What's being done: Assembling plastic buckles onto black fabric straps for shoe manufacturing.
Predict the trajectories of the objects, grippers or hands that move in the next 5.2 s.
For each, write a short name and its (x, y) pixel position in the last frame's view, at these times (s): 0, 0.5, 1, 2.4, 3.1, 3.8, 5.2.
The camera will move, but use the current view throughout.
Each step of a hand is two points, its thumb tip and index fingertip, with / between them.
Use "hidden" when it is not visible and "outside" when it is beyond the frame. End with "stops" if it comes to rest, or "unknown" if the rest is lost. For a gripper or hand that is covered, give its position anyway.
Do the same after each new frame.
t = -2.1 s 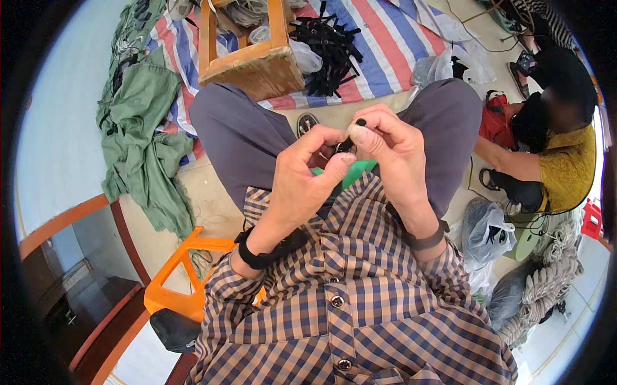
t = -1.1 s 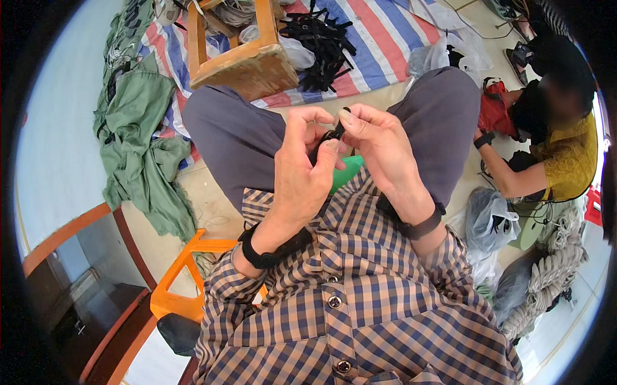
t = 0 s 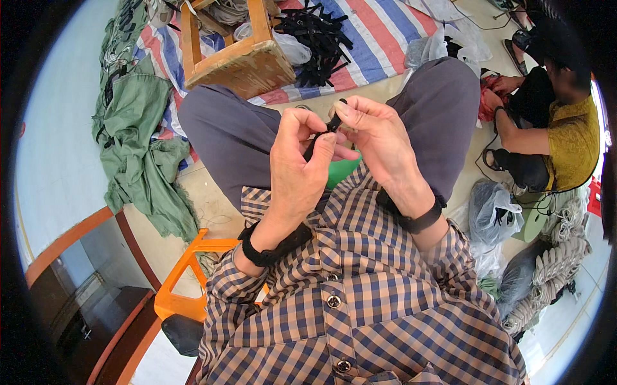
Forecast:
black strap with buckle: (332, 125) (329, 128) (331, 130) (347, 136) (358, 119) (330, 115) (318, 119)
left hand: (331, 135)/(324, 127) (328, 136)/(320, 122) (331, 137)/(326, 124) (333, 137)/(341, 122) (335, 144)/(330, 130) (335, 116)/(335, 108) (317, 125)/(319, 121)
right hand: (341, 106)/(339, 115) (341, 110)/(339, 115) (346, 106)/(343, 113) (350, 123)/(344, 115) (364, 100)/(362, 100) (342, 113)/(342, 104) (326, 121)/(329, 113)

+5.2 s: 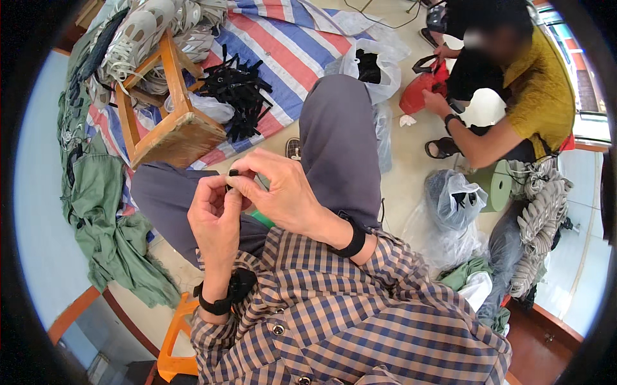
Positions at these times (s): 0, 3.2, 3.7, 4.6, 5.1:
black strap with buckle: (232, 179) (242, 179) (247, 176) (250, 173) (251, 173)
left hand: (234, 185)/(235, 180) (240, 184)/(247, 171) (246, 182)/(249, 170) (248, 180)/(253, 171) (253, 181)/(252, 167)
right hand: (238, 179)/(240, 172) (249, 168)/(249, 166) unknown

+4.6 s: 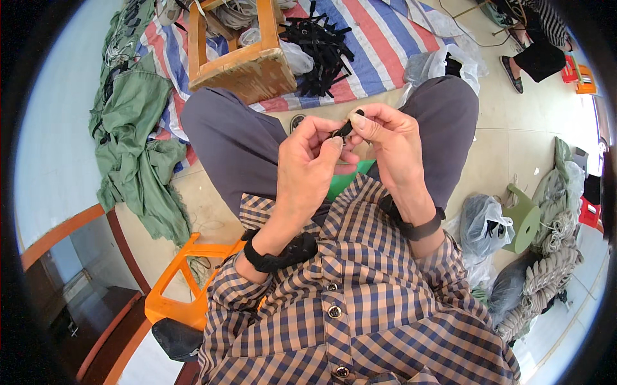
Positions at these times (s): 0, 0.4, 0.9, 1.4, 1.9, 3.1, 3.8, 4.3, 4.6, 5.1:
black strap with buckle: (343, 131) (348, 131) (346, 130) (340, 129) (340, 130) (341, 131) (327, 160) (337, 160) (346, 145) (350, 147)
left hand: (339, 138)/(345, 130) (349, 140)/(349, 126) (347, 140)/(349, 124) (340, 138)/(342, 130) (336, 136)/(339, 132) (338, 136)/(342, 136) (330, 146)/(339, 144) (336, 138)/(342, 135) (349, 148)/(348, 137) (350, 157)/(350, 132)
right hand: (355, 120)/(352, 120) (362, 118)/(360, 114) (364, 116)/(359, 110) (355, 119)/(352, 112) (353, 120)/(352, 113) (351, 122)/(348, 117) (342, 144)/(339, 138) (352, 137)/(350, 132) (366, 145)/(365, 142) (369, 161)/(367, 151)

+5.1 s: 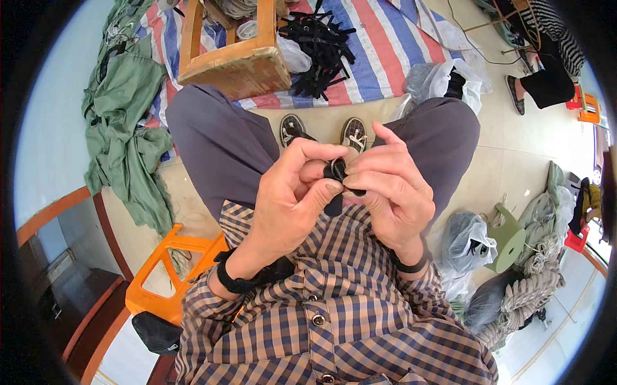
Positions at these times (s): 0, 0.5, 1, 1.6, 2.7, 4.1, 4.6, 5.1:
black strap with buckle: (336, 170) (343, 163) (336, 160) (321, 176) (315, 181) (316, 154) (307, 155) (307, 160)
left hand: (336, 180)/(339, 154) (339, 177)/(344, 156) (303, 157)/(320, 144) (304, 172)/(317, 169) (295, 169)/(317, 167) (307, 166)/(289, 138) (310, 162)/(301, 149) (318, 169)/(302, 154)
right hand: (355, 188)/(354, 179) (358, 155)/(359, 144) (355, 160)/(357, 149) (337, 163)/(335, 163) (333, 154)/(330, 155) (336, 137)/(331, 145) (324, 147)/(317, 149) (320, 149)/(322, 140)

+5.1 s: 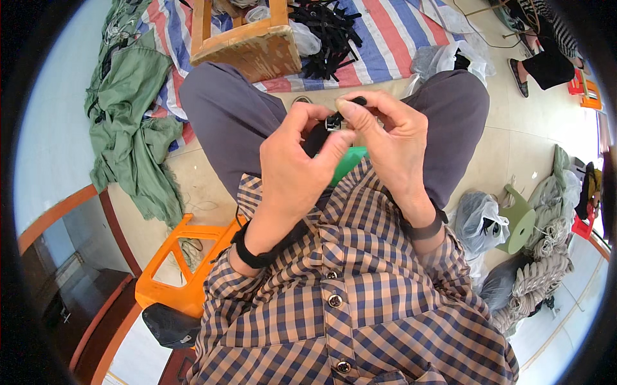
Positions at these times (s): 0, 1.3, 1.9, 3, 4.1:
black strap with buckle: (333, 122) (329, 131) (328, 130) (327, 128) (329, 136)
left hand: (344, 131)/(326, 118) (338, 136)/(321, 126) (339, 138)/(320, 126) (330, 137)/(320, 124) (330, 143)/(322, 130)
right hand: (346, 110)/(347, 102) (355, 109)/(346, 101) (363, 104)/(349, 102) (352, 112)/(343, 101) (345, 134)/(341, 120)

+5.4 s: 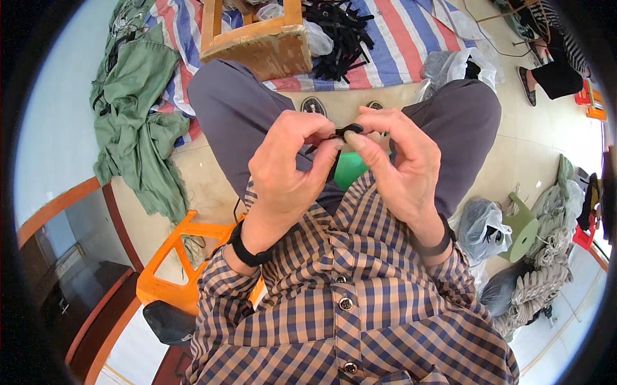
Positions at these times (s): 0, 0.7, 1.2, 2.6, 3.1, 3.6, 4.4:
black strap with buckle: (341, 134) (349, 122) (356, 154) (348, 149) (335, 127) (353, 136) (337, 127)
left hand: (331, 138)/(327, 124) (324, 129)/(337, 121) (319, 142)/(345, 123) (336, 161)/(337, 143) (330, 142)/(338, 148) (343, 145)/(358, 149) (335, 134)/(340, 124)
right hand: (355, 140)/(362, 126) (354, 139)/(346, 109) (366, 171)/(359, 117) (372, 125)/(371, 116) (381, 109)/(377, 96) (374, 117)/(367, 118) (364, 132)/(350, 127)

